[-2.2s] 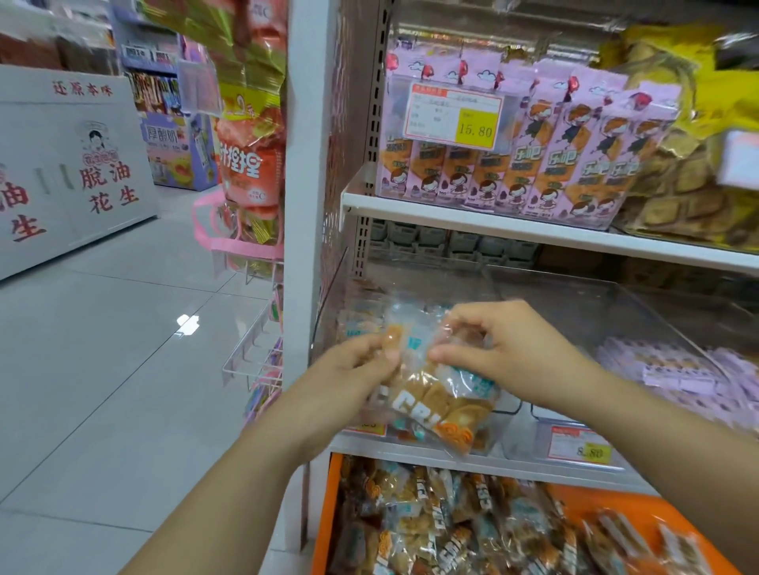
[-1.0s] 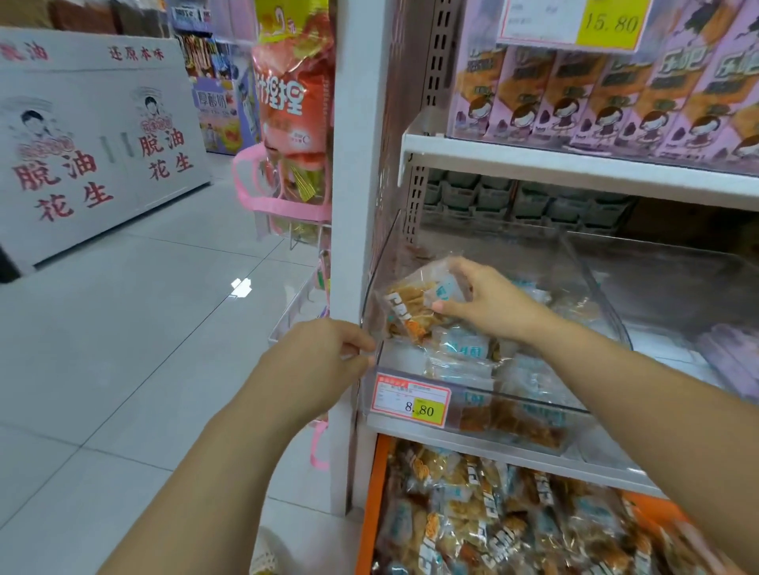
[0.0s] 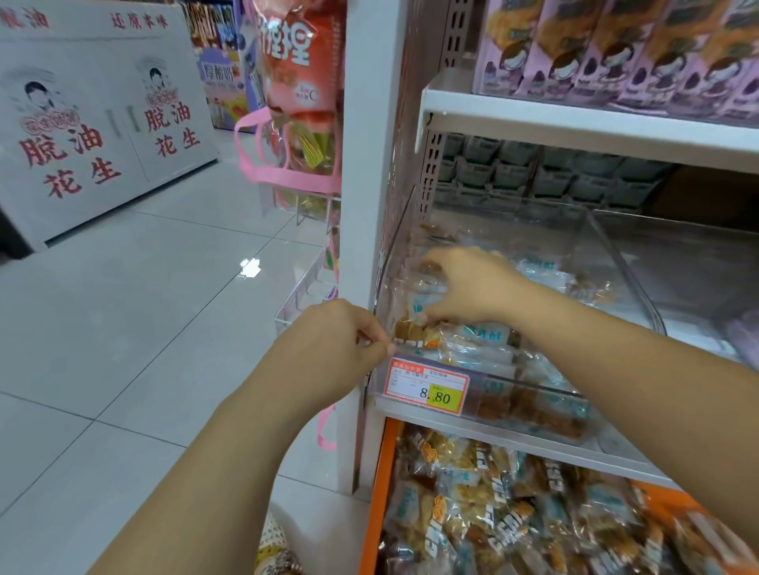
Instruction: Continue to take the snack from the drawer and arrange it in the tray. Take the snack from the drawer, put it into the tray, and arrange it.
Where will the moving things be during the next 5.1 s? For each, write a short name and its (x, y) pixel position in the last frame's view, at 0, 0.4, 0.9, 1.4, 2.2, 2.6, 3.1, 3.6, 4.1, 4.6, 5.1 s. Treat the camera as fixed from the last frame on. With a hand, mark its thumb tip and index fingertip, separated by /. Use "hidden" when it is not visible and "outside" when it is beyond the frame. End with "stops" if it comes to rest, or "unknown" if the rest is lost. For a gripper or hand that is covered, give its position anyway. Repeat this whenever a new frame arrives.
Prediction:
clear snack packet with teal label: (417, 315) (418, 317) (418, 319) (450, 321) hidden hidden hidden hidden hidden hidden hidden
small bunch of clear snack packets: hidden hidden hidden hidden hidden hidden (499, 475) (497, 480) (518, 484) (658, 564) (648, 270)
small bunch of clear snack packets: hidden hidden hidden hidden hidden hidden (570, 522) (569, 525) (589, 541) outside outside
left hand: (396, 338)/(393, 349) (395, 338)/(392, 350) (391, 337)/(388, 351) (414, 343)/(421, 351) (523, 502)/(496, 445) (548, 528)/(522, 461) (463, 517)/(499, 476) (473, 502)/(483, 492) (498, 504)/(504, 505) outside (589, 348)/(630, 362)
right hand: (418, 313)/(418, 264) (418, 333)/(410, 343) (414, 311)/(393, 315) (510, 348)/(472, 326) (598, 521)/(602, 465) (572, 526)/(577, 464) (578, 542)/(569, 482) (577, 543)/(567, 480) (606, 556)/(574, 493) outside outside

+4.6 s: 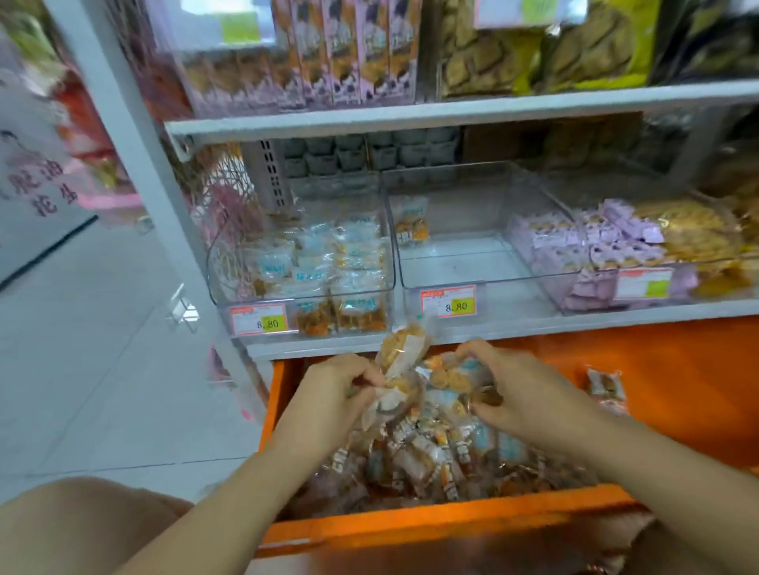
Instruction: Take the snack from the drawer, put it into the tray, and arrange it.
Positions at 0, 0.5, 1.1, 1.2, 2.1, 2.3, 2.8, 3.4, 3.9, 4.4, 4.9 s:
small bunch of clear snack packets: (396, 368) (325, 198) (295, 203) (282, 200) hidden hidden hidden hidden hidden hidden hidden
small bunch of clear snack packets: (454, 385) (378, 238) (347, 214) (347, 214) hidden hidden hidden hidden hidden hidden hidden
clear snack packet with teal label: hidden hidden hidden hidden (226, 189) (220, 184) (243, 264) (243, 277) hidden hidden hidden
clear snack packet with teal label: hidden hidden hidden hidden hidden hidden (272, 220) (282, 224) (231, 236) (229, 238) (246, 264)
left hand: (377, 391)/(384, 392) (302, 251)/(309, 249) (280, 217)/(295, 207) (291, 223)/(307, 213) (242, 216)/(244, 204) (221, 219)/(216, 197) (213, 283)/(220, 285) (211, 277)/(219, 280) (218, 226)/(241, 243) (227, 235)/(229, 213) (197, 241)/(209, 227)
right hand: (465, 399)/(445, 354) (386, 258)/(367, 217) (354, 225)/(342, 196) (359, 220)/(341, 199) (256, 213)/(253, 196) (260, 206)/(255, 188) (276, 261)/(273, 263) (296, 233)/(289, 210) (262, 236)/(243, 230) (249, 238)/(232, 187) (256, 264)/(256, 242)

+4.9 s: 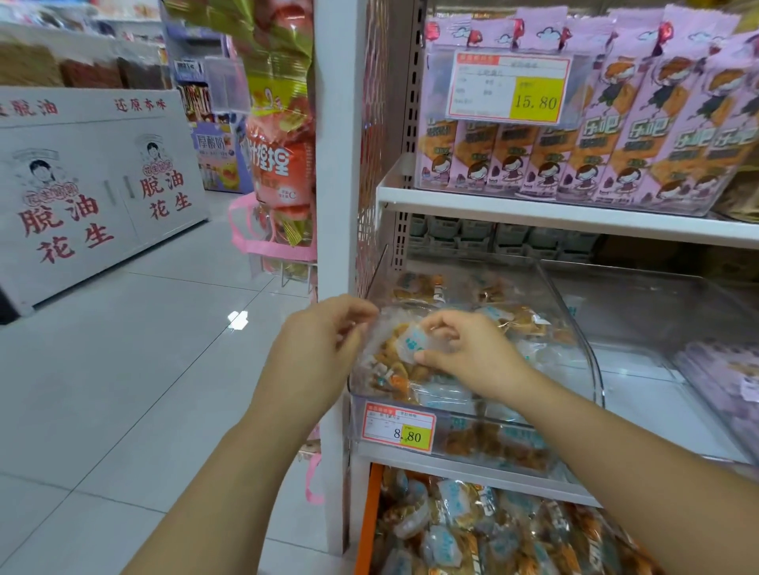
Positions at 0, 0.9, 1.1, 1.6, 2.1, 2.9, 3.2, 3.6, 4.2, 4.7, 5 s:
clear snack packet with teal label: (401, 356) (402, 372) (402, 372) hidden hidden hidden hidden hidden hidden hidden hidden
clear snack packet with teal label: (517, 321) (497, 327) (494, 323) (399, 335) (399, 364) (382, 390) (386, 390) (395, 387) (398, 385) hidden hidden
left hand: (361, 321)/(380, 308) (372, 356)/(387, 346) (388, 351)/(399, 346) (403, 342)/(403, 303) (364, 356)/(378, 348) (357, 371)/(387, 369) (356, 397)/(388, 386) (355, 388)/(381, 384) (361, 395)/(390, 381) (442, 405)/(441, 382) (464, 400)/(463, 360)
right hand: (409, 355)/(412, 328) (508, 340)/(499, 325) (514, 316)/(510, 322) (418, 334)/(397, 296) (404, 365)/(405, 348) (406, 389)/(393, 389) (398, 394)/(389, 385) (405, 375)/(412, 383) (415, 392)/(413, 386) (475, 428)/(474, 417) (487, 436)/(479, 366)

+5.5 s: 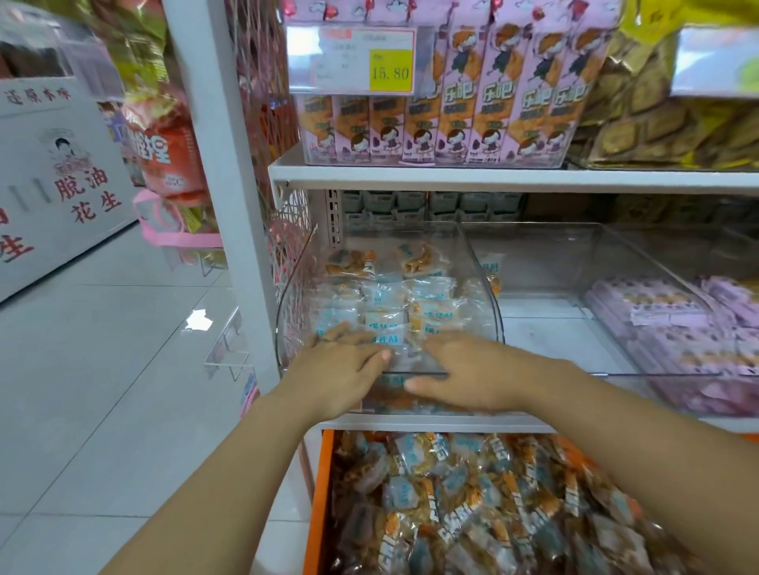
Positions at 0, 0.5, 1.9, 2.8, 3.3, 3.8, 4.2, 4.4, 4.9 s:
clear snack packet with teal label: (423, 260) (423, 260) (446, 287) (427, 241) (429, 236) (415, 224) (424, 235) (424, 238) (440, 242)
left hand: (389, 348)/(395, 340) (393, 275)/(388, 251) (439, 295)/(435, 259) (413, 249)/(418, 238) (428, 254)/(409, 233) (407, 228)/(401, 209) (439, 240)/(414, 212) (437, 240)/(395, 215) (413, 236)/(416, 233)
right hand: (401, 379)/(411, 334) (474, 294)/(465, 269) (461, 292)/(468, 248) (470, 298)/(471, 259) stops

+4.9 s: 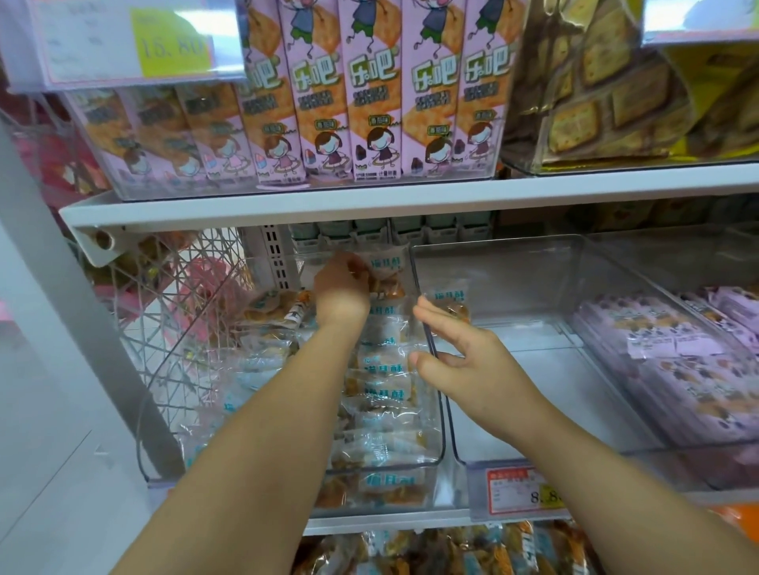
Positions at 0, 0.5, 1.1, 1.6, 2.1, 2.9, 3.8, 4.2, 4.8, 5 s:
clear snack packet with teal label: (276, 308) (272, 298) (272, 310) (361, 299) (384, 283) stops
left hand: (355, 268)/(359, 264) (289, 301)/(283, 291) (269, 297)/(273, 295) (343, 304)/(313, 273) (373, 291)/(340, 257) (367, 379)/(375, 338) outside/(386, 554) outside/(432, 558) outside/(414, 550) outside/(422, 555)
right hand: (412, 352)/(410, 297) (417, 352)/(413, 299) (412, 351)/(409, 297) (417, 353)/(413, 298) (414, 352)/(409, 297) (423, 383)/(412, 349) outside/(556, 546) outside/(537, 545) outside/(515, 548) outside/(507, 543)

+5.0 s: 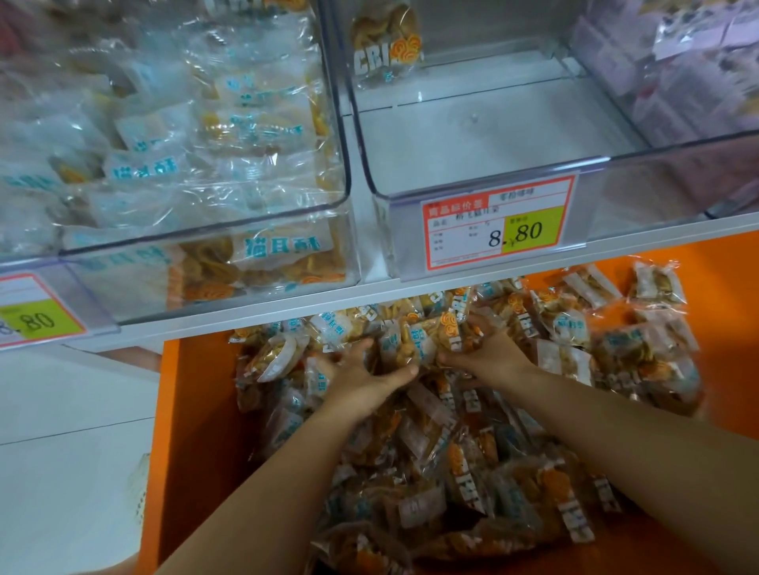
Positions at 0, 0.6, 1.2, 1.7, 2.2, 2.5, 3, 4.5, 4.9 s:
handful of clear snack packets: (420, 339) (419, 355) (441, 395) hidden hidden outside outside outside outside
clear snack packet with teal label: hidden hidden hidden hidden hidden hidden hidden (115, 64) (109, 33)
left hand: (419, 363)/(374, 337) (381, 387)/(383, 361) (399, 448)/(406, 396) unknown
right hand: (434, 357)/(457, 316) (439, 369)/(455, 321) (487, 440)/(494, 330) unknown

